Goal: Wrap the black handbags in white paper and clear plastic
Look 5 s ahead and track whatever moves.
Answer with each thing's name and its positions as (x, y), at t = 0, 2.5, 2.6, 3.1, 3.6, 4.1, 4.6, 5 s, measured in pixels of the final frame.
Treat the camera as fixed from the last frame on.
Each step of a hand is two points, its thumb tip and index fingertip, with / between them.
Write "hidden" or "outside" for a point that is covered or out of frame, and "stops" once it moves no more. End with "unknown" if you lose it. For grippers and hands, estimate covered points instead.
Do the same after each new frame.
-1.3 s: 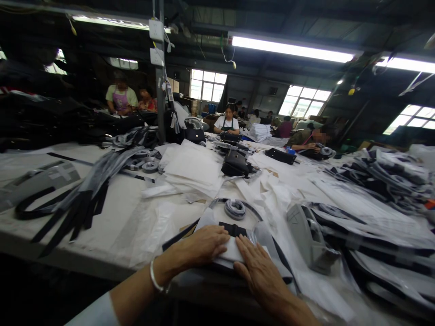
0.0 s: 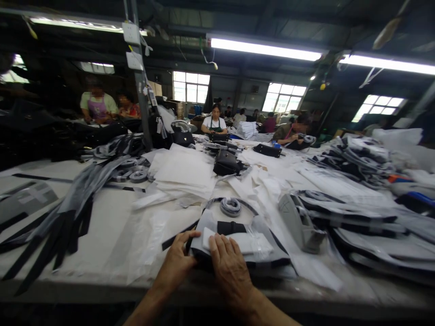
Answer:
black handbag wrapped in white paper: (238, 246) (198, 210) stops
left hand: (197, 257)/(198, 236) (177, 241)/(172, 224) (178, 238)/(171, 224) stops
right hand: (215, 255)/(210, 239) (265, 219)/(261, 223) (267, 218)/(262, 221) (264, 223)/(262, 224) (260, 220)/(258, 224) (277, 262)/(278, 264) (260, 238)/(259, 244) (259, 231)/(264, 230)

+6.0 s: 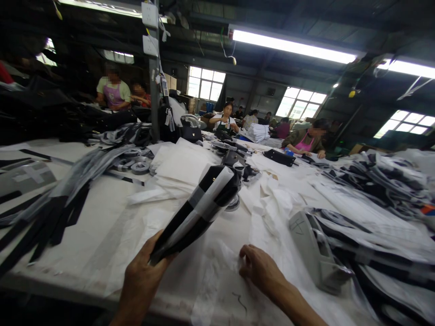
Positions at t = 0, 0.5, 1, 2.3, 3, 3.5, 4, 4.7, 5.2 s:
black handbag wrapped in white paper: (197, 213) (193, 212) (231, 251) (232, 260) (231, 260) (232, 259) (232, 259) (240, 262) (243, 265)
clear plastic strip: (217, 276) (216, 257) hidden (219, 221) hidden hidden hidden (219, 231) (218, 260)
left hand: (169, 249)/(163, 232) (163, 250)/(159, 235) (185, 267)/(201, 253) (205, 286)/(218, 268) (206, 287)/(218, 269) (206, 286)/(218, 269) (204, 286)/(218, 268) (203, 288)/(218, 269) (201, 281)/(213, 262)
right hand: (248, 273)/(241, 265) (231, 214)/(226, 216) (302, 246)/(295, 241) (222, 226)/(228, 226) unknown

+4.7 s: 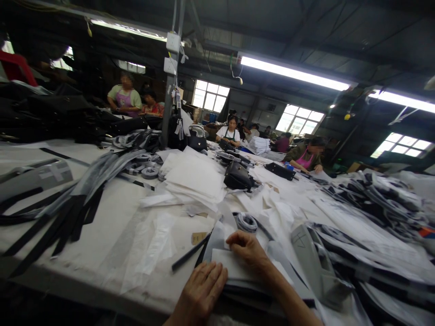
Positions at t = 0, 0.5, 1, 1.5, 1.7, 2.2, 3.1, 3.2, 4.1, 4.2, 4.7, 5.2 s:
clear plastic strip: (227, 237) (230, 263) (227, 274) (226, 271) (226, 274) (230, 280) (233, 264) (234, 262) (233, 262) (233, 263) (232, 267) (234, 259)
left hand: (214, 290)/(227, 273) (213, 283)/(224, 265) (215, 272)/(230, 263) (217, 274)/(231, 265) (217, 274)/(231, 265) (221, 279)/(233, 268) (217, 293)/(234, 272) (228, 289)/(237, 273) (227, 289)/(234, 288) (227, 289)/(233, 289) (228, 288)/(234, 288) (224, 297)/(234, 284)
right hand: (231, 247)/(228, 244) (236, 311)/(222, 289) outside/(227, 320) (226, 308)/(221, 314) (227, 312)/(222, 316) outside (232, 290)/(230, 286) (233, 290)/(230, 286) unknown

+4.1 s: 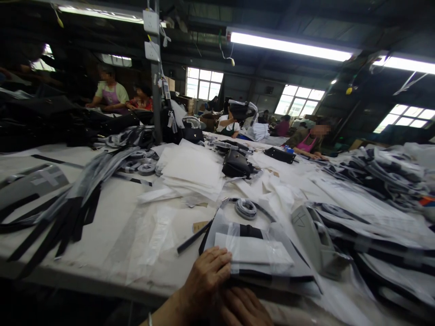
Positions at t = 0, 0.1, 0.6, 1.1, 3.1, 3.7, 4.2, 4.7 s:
clear plastic strip: (232, 246) (233, 247) (232, 251) (233, 243) (232, 243) (231, 243) (231, 245) (228, 258)
piece of clear tape: hidden hidden hidden hidden (325, 237) (344, 258) (299, 254) (229, 261)
left hand: (227, 271)/(234, 270) (227, 271)/(234, 270) (228, 271)/(235, 270) (225, 279)/(235, 266) (236, 278)/(238, 256) (236, 279)/(238, 255) (238, 285)/(239, 255) (235, 276)/(241, 257)

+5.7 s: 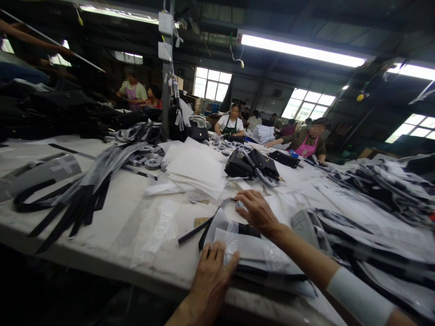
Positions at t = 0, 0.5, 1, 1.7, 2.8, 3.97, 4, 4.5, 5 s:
clear plastic strip: (231, 243) (230, 238) (230, 238) (232, 230) (231, 244) (232, 241) (232, 241) (229, 243) (236, 253)
left hand: (232, 264)/(238, 252) (229, 265)/(236, 252) (230, 272)/(234, 249) (226, 275)/(236, 240) (227, 280)/(230, 236) (226, 243)/(224, 220) (224, 236)/(221, 217) (227, 213)/(221, 215) (227, 221)/(218, 222)
right hand: (236, 213)/(233, 207) (231, 269)/(223, 246) (237, 297)/(228, 244) (226, 277)/(227, 238) (284, 286)/(277, 250) (292, 257)/(297, 234) (287, 260)/(293, 235) (260, 298)/(252, 247) unknown

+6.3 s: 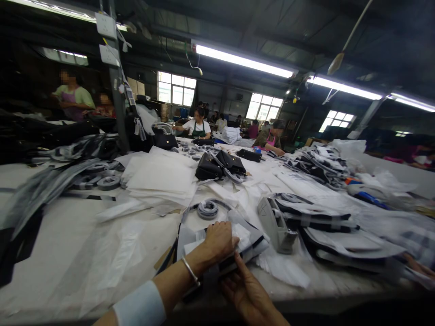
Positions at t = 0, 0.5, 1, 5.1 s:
clear plastic strip: (203, 241) (205, 252) (205, 247) hidden
left hand: (236, 240)/(232, 230) (233, 239)/(231, 226) (233, 245)/(235, 227) (208, 218)/(207, 218)
right hand: (235, 251)/(227, 257) (238, 252)/(227, 255) (241, 250)/(227, 254) (241, 143)/(243, 140)

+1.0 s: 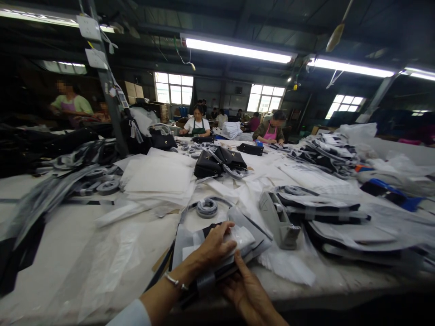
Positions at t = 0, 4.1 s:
black handbag with gold clasp: (232, 160) (227, 152)
left hand: (231, 245)/(233, 225) (207, 217)/(207, 217)
right hand: (238, 250)/(225, 254) (238, 137)/(240, 134)

